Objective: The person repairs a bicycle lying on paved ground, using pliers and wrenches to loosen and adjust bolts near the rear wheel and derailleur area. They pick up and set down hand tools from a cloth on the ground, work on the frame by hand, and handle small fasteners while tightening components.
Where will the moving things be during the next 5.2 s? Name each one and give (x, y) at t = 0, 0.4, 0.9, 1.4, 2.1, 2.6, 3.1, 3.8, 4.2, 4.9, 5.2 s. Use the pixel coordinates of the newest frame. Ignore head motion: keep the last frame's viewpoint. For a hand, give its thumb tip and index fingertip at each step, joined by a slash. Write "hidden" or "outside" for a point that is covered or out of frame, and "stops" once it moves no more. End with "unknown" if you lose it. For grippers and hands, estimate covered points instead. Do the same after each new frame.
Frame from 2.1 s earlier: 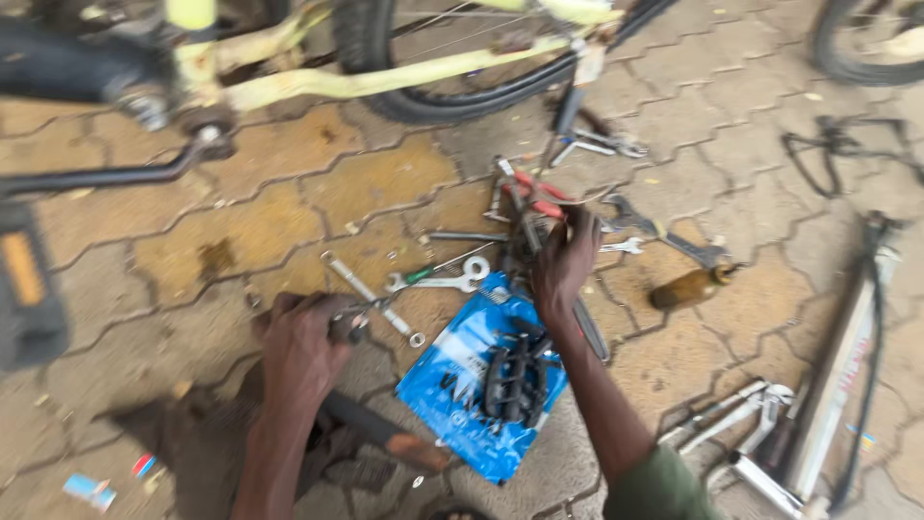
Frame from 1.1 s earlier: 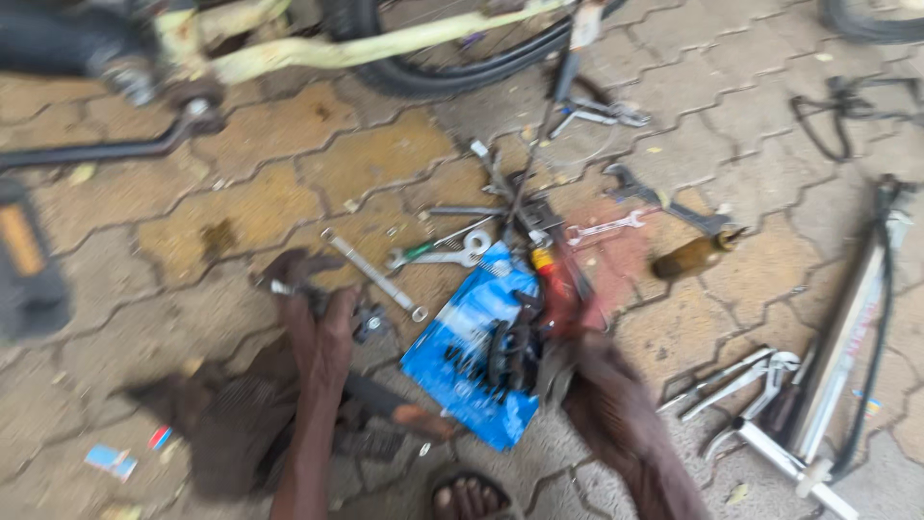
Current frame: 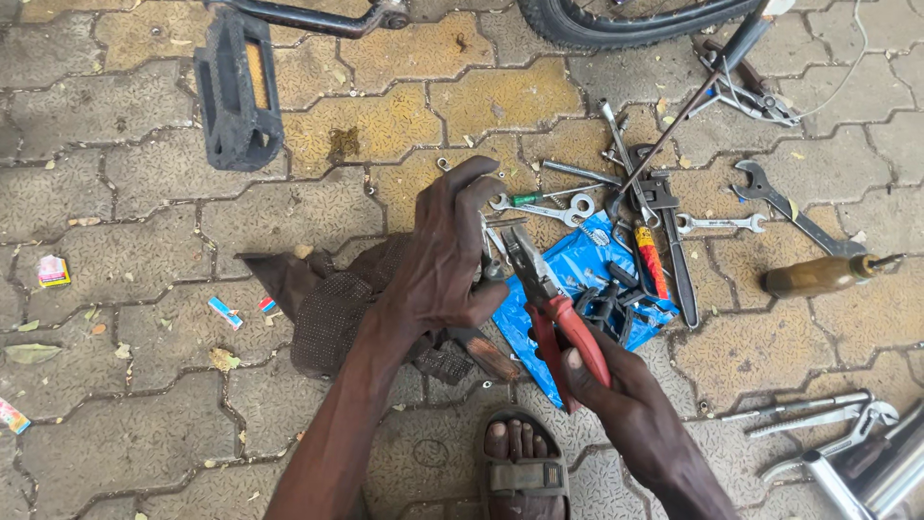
red-handled pliers: (550, 306) (533, 293) (517, 289) (539, 264) (523, 249) (515, 284) (493, 267) (476, 293) (476, 293) (475, 289) (471, 275)
metal brake caliper: (488, 246) (487, 230) (477, 227) (488, 211) (480, 205) (430, 191) (429, 200) (443, 228) (460, 208) (420, 247) (417, 226)
left hand: (499, 281)/(496, 183) (480, 275)/(495, 193) (481, 274)/(484, 189) (493, 268)/(445, 162) (497, 257)/(435, 166) (457, 226)/(411, 194) (457, 232)/(399, 192) (472, 232)/(452, 232) (449, 231)/(453, 211) (437, 209)/(415, 218) (429, 201)/(414, 202)
right hand: (565, 374)/(555, 317) (545, 353)/(532, 304) (506, 332)/(504, 328) (515, 320)/(523, 305) (517, 288)/(517, 271) (516, 310)/(510, 296) (489, 289)/(498, 267) (480, 248)/(482, 222) (511, 232)/(492, 227) (466, 293)/(485, 257) (480, 298)/(497, 279)

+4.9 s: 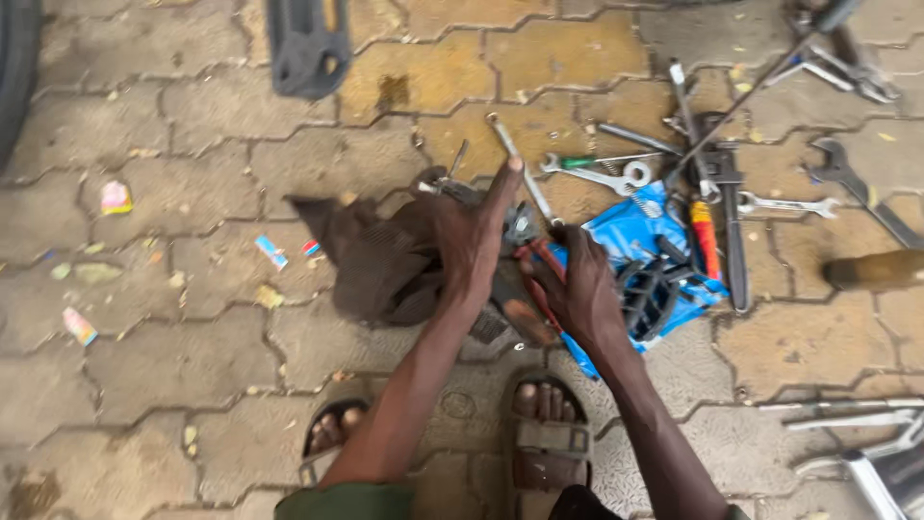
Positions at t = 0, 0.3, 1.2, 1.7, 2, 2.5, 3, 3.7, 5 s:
red-handled pliers: (540, 267) (531, 249) (549, 274) (553, 290) (554, 288) (561, 287) (576, 287) (551, 333) (605, 291)
metal brake caliper: (484, 209) (483, 184) (497, 190) (507, 200) (509, 198) (509, 204) (522, 230) (482, 186) (547, 211)
left hand: (514, 166)/(482, 175) (505, 155)/(481, 157) (529, 168)/(502, 179) (532, 187)/(498, 180) (534, 186)/(520, 190) (561, 188)/(520, 198) (544, 190)/(530, 195) (504, 183)/(503, 192) (529, 167)/(519, 194)
right hand: (526, 269)/(554, 232) (536, 277)/(557, 259) (567, 299)/(523, 276) (565, 308)/(522, 318) (540, 327)/(525, 321) (557, 314)/(510, 314) (549, 312)/(526, 337) (534, 405)/(520, 362) (583, 247)/(594, 217)

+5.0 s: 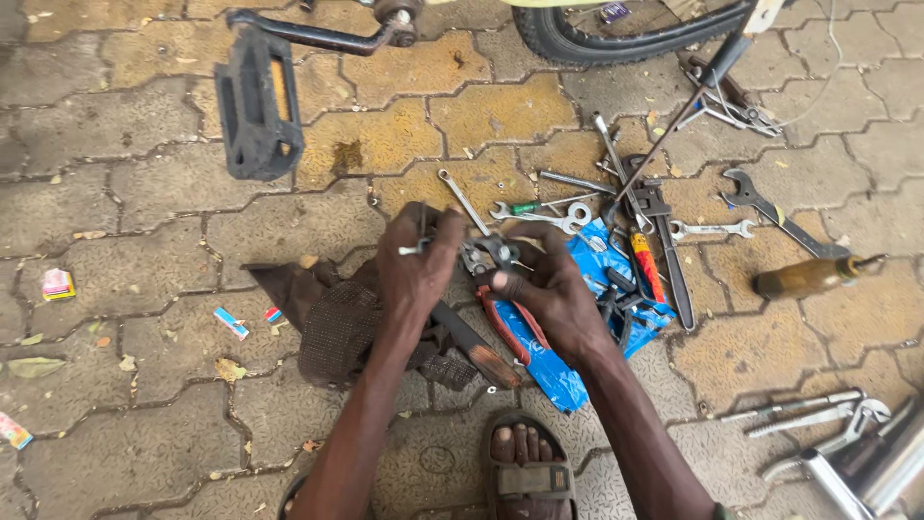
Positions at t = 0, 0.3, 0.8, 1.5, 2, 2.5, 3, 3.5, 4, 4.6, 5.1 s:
metal brake caliper: (469, 250) (473, 249) (477, 259) (510, 281) (513, 246) (509, 240) (516, 244) (536, 241) (525, 256) (525, 253) (505, 229)
left hand: (450, 215)/(446, 238) (461, 215)/(451, 239) (470, 223)/(447, 235) (507, 245)/(483, 272) (532, 196)/(485, 235) (518, 196)/(461, 229) (565, 239)/(491, 198) (577, 252)/(503, 156) (569, 304)/(532, 251) (536, 251)/(510, 257) (489, 205)/(499, 238)
right hand: (501, 276)/(507, 250) (516, 268)/(514, 240) (502, 271)/(510, 257) (554, 300)/(556, 290) (565, 266)/(554, 247) (558, 259)/(552, 244) (565, 263)/(561, 250) (599, 270)/(591, 243) (590, 278)/(570, 268) (569, 279)/(552, 258) (546, 278)/(528, 271)

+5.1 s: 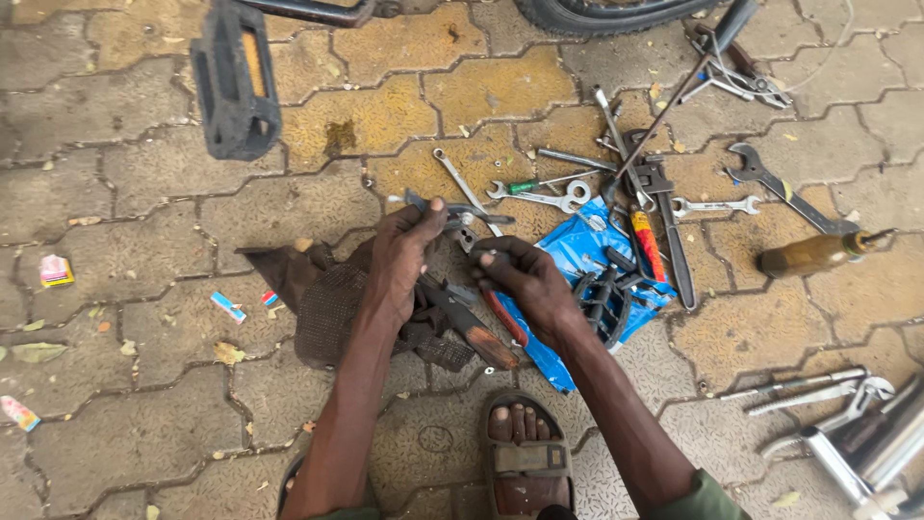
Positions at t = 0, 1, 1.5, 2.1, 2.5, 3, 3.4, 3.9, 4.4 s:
metal brake caliper: (455, 221) (317, 140) (344, 165) (516, 184) (682, 162) (755, 118) outside outside outside
dark brown cloth: (339, 308) (369, 292) (364, 302) stops
left hand: (439, 204)/(450, 228) (334, 153)/(332, 159) (309, 176)/(340, 143) (517, 176)/(512, 152) (682, 147)/(661, 137) (772, 129)/(757, 114) outside/(840, 2) outside outside
right hand: (486, 258)/(475, 253) (398, 278)/(385, 263) (427, 188)/(422, 173) (527, 232)/(529, 223) (686, 194)/(672, 186) (756, 177)/(750, 154) outside outside outside

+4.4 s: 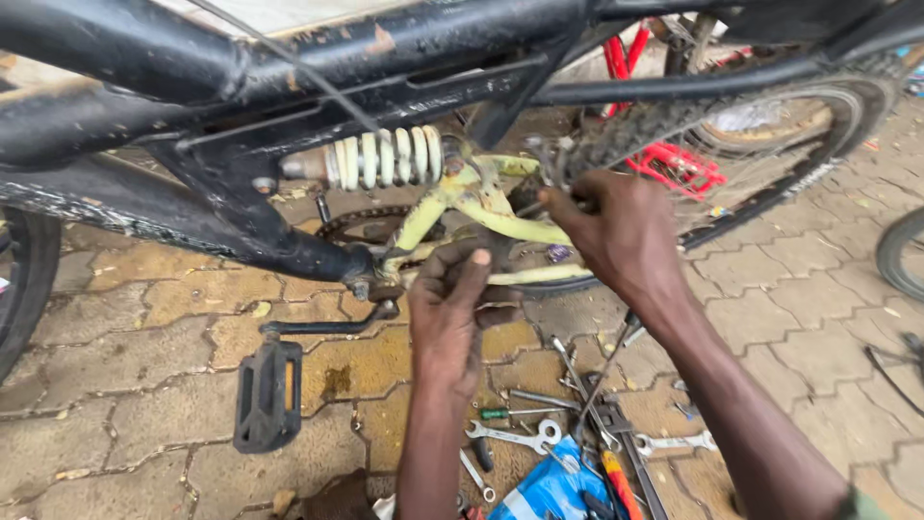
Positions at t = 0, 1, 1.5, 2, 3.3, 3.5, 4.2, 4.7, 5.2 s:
metal brake caliper: (550, 163) (535, 149) (523, 154) (528, 153) hidden hidden hidden hidden hidden
dark brown cloth: (339, 501) (339, 501) (339, 501) (339, 501) (339, 501) (339, 501) outside outside outside
left hand: (483, 259)/(484, 249) (478, 217)/(489, 204) (487, 194)/(491, 189) (494, 200)/(509, 187) unknown
right hand: (546, 196)/(578, 208) (523, 163)/(549, 174) (530, 162)/(533, 161) (686, 325)/(670, 318) (590, 464)/(586, 463) (598, 444)/(595, 439) outside/(467, 517) (533, 435)/(519, 432) outside

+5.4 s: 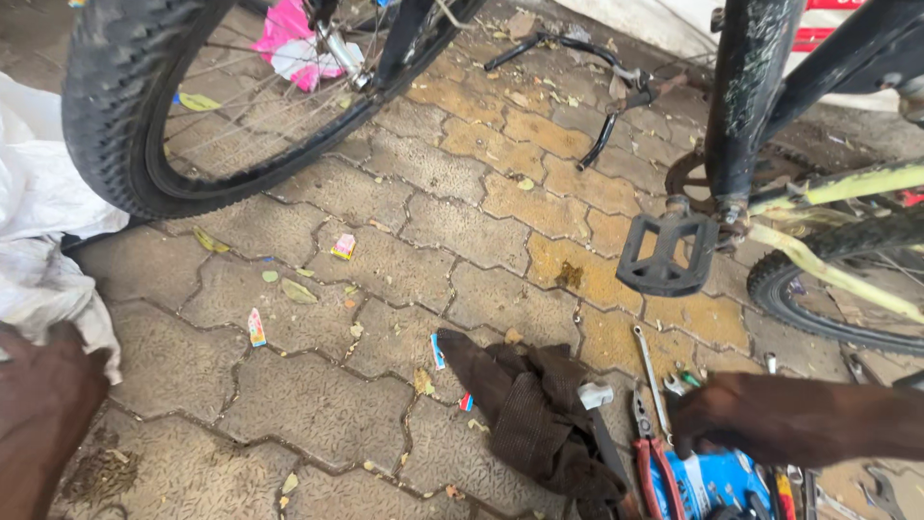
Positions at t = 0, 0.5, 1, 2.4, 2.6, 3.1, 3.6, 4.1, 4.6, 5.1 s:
white woven sack: (43, 296) (37, 342) (156, 395) (207, 384) (200, 381) (121, 380) (121, 380) hidden hidden hidden
left hand: (101, 345)/(65, 329) (21, 378)/(2, 366) (259, 386)/(173, 352) (264, 391)/(171, 381) (258, 386)/(150, 376) (88, 370)/(56, 364) (256, 323)/(235, 288) outside outside outside
right hand: (691, 419)/(704, 458) (581, 420)/(564, 432) (502, 245)/(501, 251) (491, 147)/(495, 146) (502, 149)/(501, 148) (496, 262)/(495, 263) (701, 444)/(693, 446) outside outside outside

